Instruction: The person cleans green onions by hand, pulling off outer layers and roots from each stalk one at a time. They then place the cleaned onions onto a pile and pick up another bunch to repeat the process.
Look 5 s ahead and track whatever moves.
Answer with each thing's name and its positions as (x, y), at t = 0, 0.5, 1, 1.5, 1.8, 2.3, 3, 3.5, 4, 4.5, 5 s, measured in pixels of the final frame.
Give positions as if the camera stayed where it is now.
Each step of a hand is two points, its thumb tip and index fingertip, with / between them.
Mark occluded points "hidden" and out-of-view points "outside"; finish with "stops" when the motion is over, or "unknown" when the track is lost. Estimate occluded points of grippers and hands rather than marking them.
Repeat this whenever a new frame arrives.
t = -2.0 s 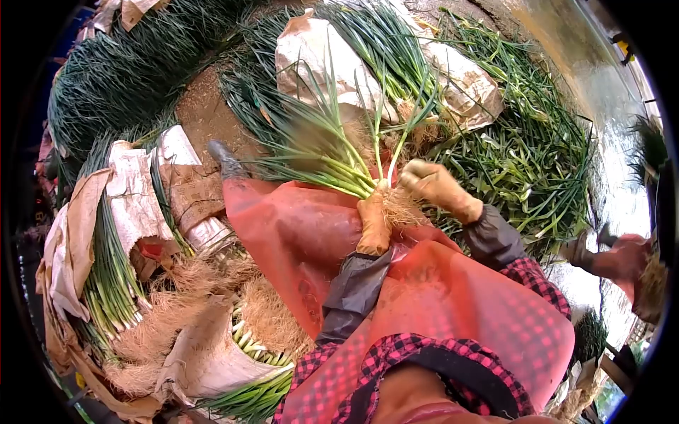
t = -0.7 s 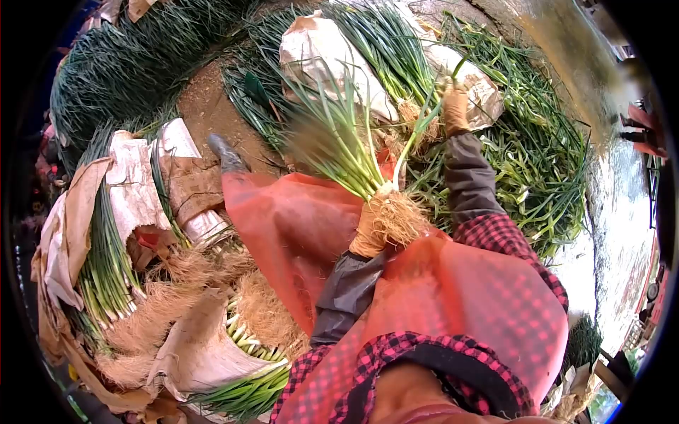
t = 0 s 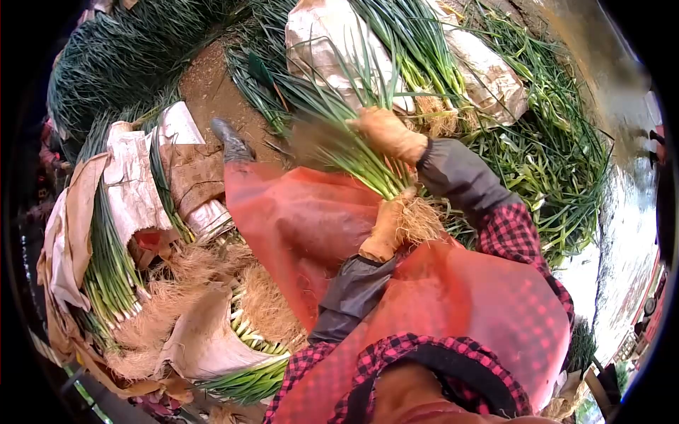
bunch of green onions: (366, 157) (202, 121) (350, 149) (360, 161) (353, 159) (357, 160) (357, 165) (362, 169) (351, 158) (352, 172) (357, 164)
left hand: (412, 189)/(416, 189) (293, 156)/(301, 139) (386, 171)/(392, 162) (414, 192)/(423, 182) (401, 183)/(410, 180) (407, 190)/(411, 190) (407, 198)/(413, 198) (400, 197)/(410, 194) (406, 197)/(408, 188) (402, 197)/(416, 190) (401, 191)/(411, 188)
right hand: (364, 133)/(353, 124) (446, 94)/(460, 80) (442, 92)/(445, 89) (400, 124)/(387, 118) (483, 173)/(475, 180) (426, 164)/(421, 161) (411, 172)/(408, 169) (414, 172)/(393, 154) (430, 188)/(429, 181) (424, 134)/(430, 132) (415, 162)/(405, 162)

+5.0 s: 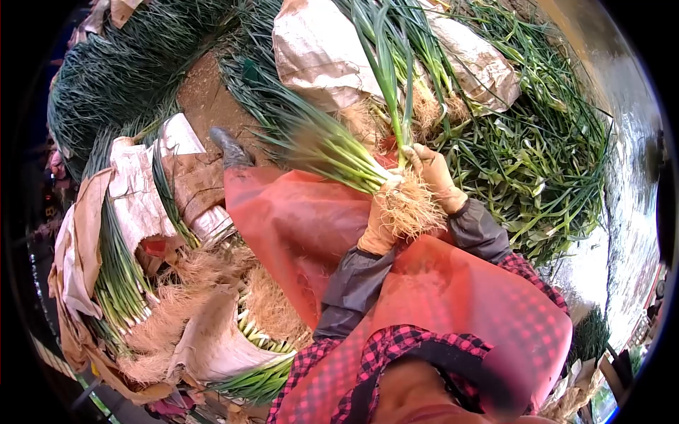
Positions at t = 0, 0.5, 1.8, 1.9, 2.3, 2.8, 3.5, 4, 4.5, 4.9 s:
bunch of green onions: (348, 161) (323, 160) (358, 166) (356, 166) (357, 164) (358, 167) (350, 172) (351, 171) (352, 174) (338, 176)
left hand: (393, 185)/(402, 181) (382, 190)/(395, 175) (393, 186)/(409, 177) (393, 194)/(410, 184) (386, 186)/(402, 176) (405, 196)/(417, 193) (391, 193)/(409, 186) (394, 199)/(411, 192) (392, 195)/(410, 191) (391, 194)/(403, 191)
right hand: (405, 155)/(396, 155) (487, 136)/(491, 130) (424, 144)/(414, 140) (400, 151)/(393, 142) (449, 148)/(448, 143) (405, 164)/(398, 158) (462, 163)/(470, 147) (409, 159)/(402, 158) (420, 183)/(416, 163) (434, 167)/(438, 136)

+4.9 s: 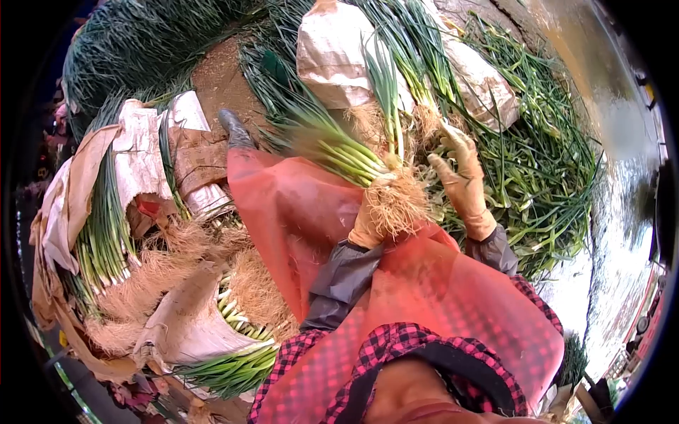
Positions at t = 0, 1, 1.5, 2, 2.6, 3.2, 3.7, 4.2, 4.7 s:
bunch of green onions: (348, 157) (348, 167) (312, 158) (259, 302) (240, 377) (218, 359) stops
bunch of green onions: hidden hidden hidden hidden hidden (421, 72) (409, 64) (412, 108) (416, 110)
left hand: (394, 181)/(405, 179) (388, 188)/(403, 183) (324, 178)/(343, 166) (69, 326)/(65, 307) (256, 352)/(247, 341) (245, 372)/(246, 374) (322, 134)/(320, 119) (425, 175)/(417, 171) (417, 169)/(415, 164)
right hand: (437, 158)/(444, 129) (398, 165)/(389, 152) (476, 145)/(465, 138) (415, 130)/(398, 110) (368, 136)/(359, 131) (451, 190)/(451, 180) (417, 100)/(426, 99) (419, 151)/(415, 143) (430, 152)/(421, 140)

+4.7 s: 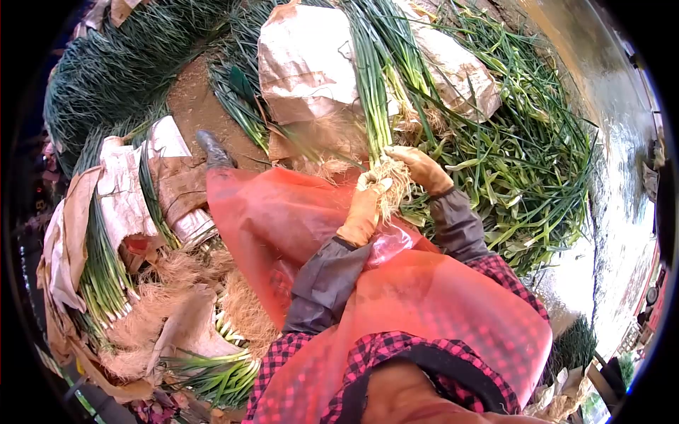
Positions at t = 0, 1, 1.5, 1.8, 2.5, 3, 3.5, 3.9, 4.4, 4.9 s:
bunch of green onions: (377, 119) (365, 136) (354, 150) (346, 149) (365, 147) (372, 147) (367, 149) (364, 155) (333, 152) (344, 137)
left hand: (385, 180)/(384, 174) (360, 187)/(354, 179) (354, 212)/(360, 202) (355, 198)/(363, 194) (384, 207)/(382, 193) (375, 202)/(376, 194) (369, 201)/(372, 193) (369, 199)/(373, 191) (340, 203)/(350, 198) (358, 196)/(369, 197)
right hand: (399, 159)/(387, 148) (491, 187)/(491, 185) (367, 170)/(357, 171) (544, 168)/(550, 161) (457, 160)/(461, 153) (414, 177)/(406, 181) (397, 171)/(393, 173) (379, 183)/(381, 189) (480, 125)/(471, 114) (376, 202)/(376, 205)

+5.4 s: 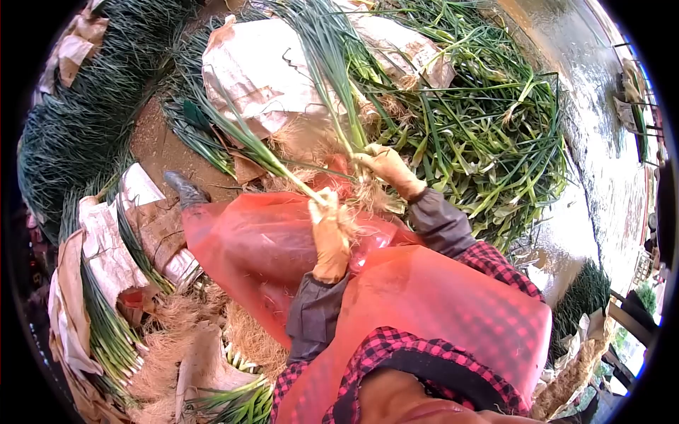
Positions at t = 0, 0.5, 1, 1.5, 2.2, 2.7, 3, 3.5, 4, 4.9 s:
bunch of green onions: (276, 164) (324, 147) (310, 161) (298, 156) (270, 156) (291, 160) (284, 164) (292, 161) (265, 165) (300, 166)
left hand: (335, 199)/(328, 190) (347, 200)/(340, 197) (331, 207)/(330, 195) (317, 199)/(328, 203) (294, 202)/(301, 195) (336, 201)/(333, 198) (310, 198)/(318, 199) (339, 206)/(333, 197) (297, 202)/(299, 178) (336, 204)/(342, 197)
right hand: (356, 159)/(358, 160) (350, 164)/(346, 163) (335, 198)/(324, 185) (349, 208)/(350, 208) (394, 154)/(402, 123) (308, 160)/(300, 155) (382, 186)/(384, 196) (319, 184)/(322, 188) (363, 143)/(370, 142) (342, 143)/(328, 147)

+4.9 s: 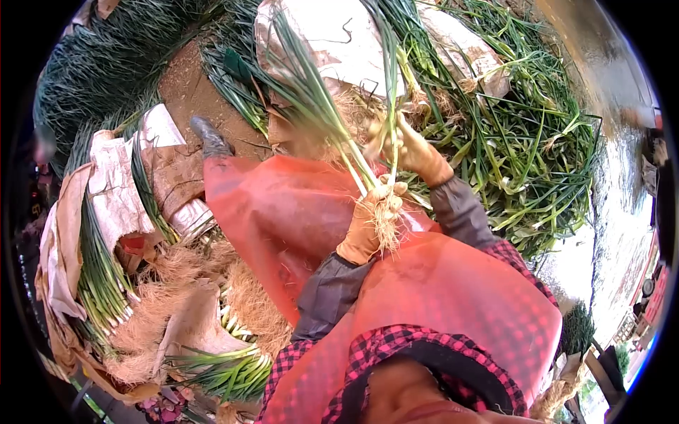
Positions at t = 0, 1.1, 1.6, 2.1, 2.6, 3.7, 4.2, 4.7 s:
bunch of green onions: (350, 138) (350, 132) (297, 125) (345, 150) (346, 146) (339, 147) (298, 129) (303, 90)
handful of onion leaf scraps: hidden hidden hidden hidden hidden (446, 132) (450, 100) (568, 164)
left hand: (384, 186)/(390, 180) (385, 183)/(376, 172) (321, 169)/(331, 146) (396, 186)/(391, 182) (382, 180)/(379, 175) (373, 183)/(380, 172) (327, 181)/(336, 160) (348, 120)/(354, 111)
right hand: (395, 126)/(379, 126) (386, 155)/(389, 159) (401, 85)/(413, 80) (380, 140)/(370, 132) (475, 150)/(480, 138) (391, 168)/(381, 167) (440, 119)/(446, 95) (576, 178)/(584, 178)

